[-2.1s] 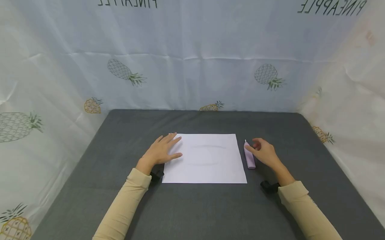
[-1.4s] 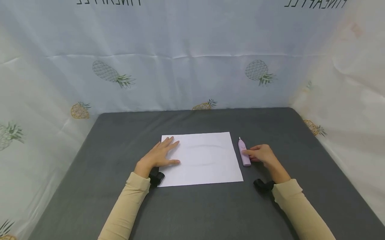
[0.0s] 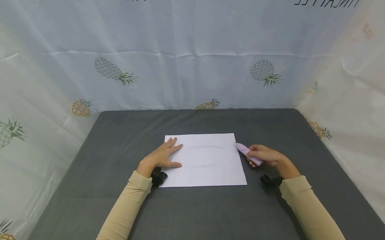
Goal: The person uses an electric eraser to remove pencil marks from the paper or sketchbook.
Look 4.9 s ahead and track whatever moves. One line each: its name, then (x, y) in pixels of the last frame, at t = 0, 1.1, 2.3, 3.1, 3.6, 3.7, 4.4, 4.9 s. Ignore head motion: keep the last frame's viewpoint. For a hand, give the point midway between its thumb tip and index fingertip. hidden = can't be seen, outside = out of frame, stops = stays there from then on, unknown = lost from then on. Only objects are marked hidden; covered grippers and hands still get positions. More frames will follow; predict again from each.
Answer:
lilac electric eraser: (248, 154) (241, 150) stops
right hand: (248, 157) (240, 152) stops

